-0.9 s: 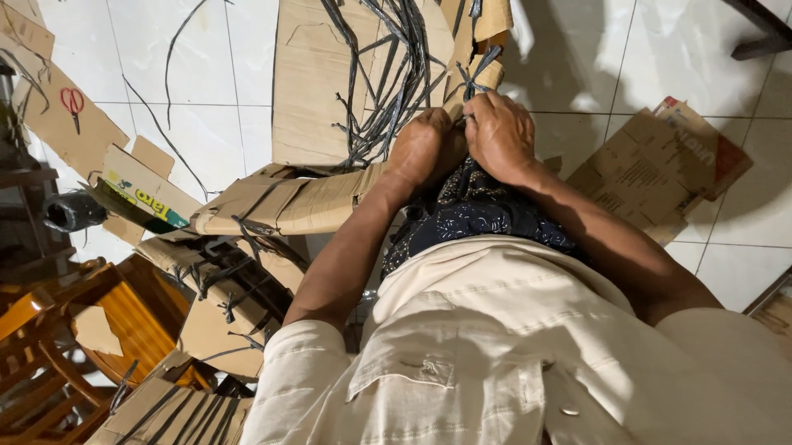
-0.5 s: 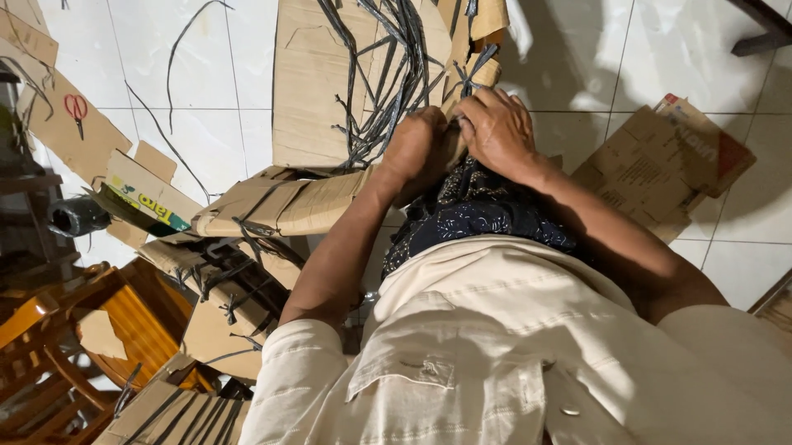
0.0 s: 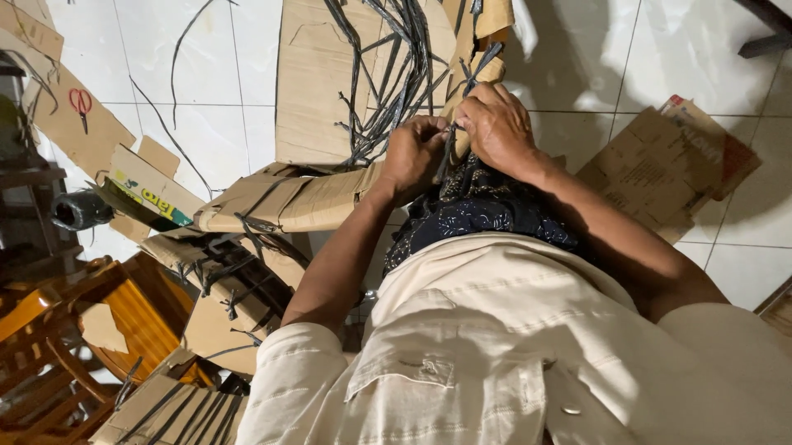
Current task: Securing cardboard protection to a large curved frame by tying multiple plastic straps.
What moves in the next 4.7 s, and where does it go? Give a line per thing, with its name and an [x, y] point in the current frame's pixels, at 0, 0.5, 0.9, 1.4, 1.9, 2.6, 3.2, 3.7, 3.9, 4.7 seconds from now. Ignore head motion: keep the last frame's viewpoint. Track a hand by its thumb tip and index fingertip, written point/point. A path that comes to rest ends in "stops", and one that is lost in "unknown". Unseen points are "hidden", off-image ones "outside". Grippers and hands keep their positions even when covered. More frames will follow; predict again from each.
black plastic strap: [447, 138] [451, 124] [451, 125] [448, 130] [447, 133] [450, 128] [449, 126] [458, 130] stops
left hand: [456, 149]/[456, 140] [453, 136]/[448, 132] [452, 147]/[449, 141] [443, 142]/[444, 136] [439, 139]/[441, 137] [449, 145]/[441, 138] [446, 137]/[444, 132] [453, 145]/[450, 133] [458, 144]/[451, 130] [453, 137]/[453, 122]
right hand: [464, 120]/[467, 119] [463, 122]/[468, 118] [467, 123]/[465, 116] [461, 128]/[459, 121] [466, 134]/[464, 125] [459, 140]/[456, 125] [466, 139]/[453, 121] [467, 133]/[457, 102] [469, 130]/[462, 99] [473, 127]/[465, 104]

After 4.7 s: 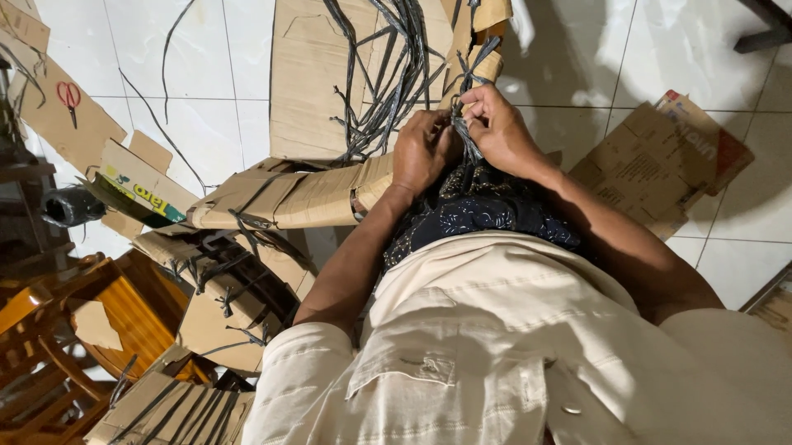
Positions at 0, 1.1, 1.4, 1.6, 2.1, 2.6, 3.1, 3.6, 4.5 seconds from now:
black plastic strap: [460, 127] [449, 131] [451, 151] [442, 123] [459, 107] [443, 120] [447, 122] stops
left hand: [450, 132]/[450, 117] [441, 126]/[445, 125] [436, 129]/[438, 123] [438, 127]/[442, 123] [469, 132]/[449, 127] [447, 137]/[442, 135] [443, 142]/[442, 133] stops
right hand: [470, 122]/[462, 99] [463, 132]/[458, 123] [459, 137]/[436, 122] [451, 118]/[451, 118] [462, 94]/[460, 103] [460, 112]/[457, 116] [469, 115]/[457, 98] [474, 117]/[483, 117] [471, 119]/[473, 114]

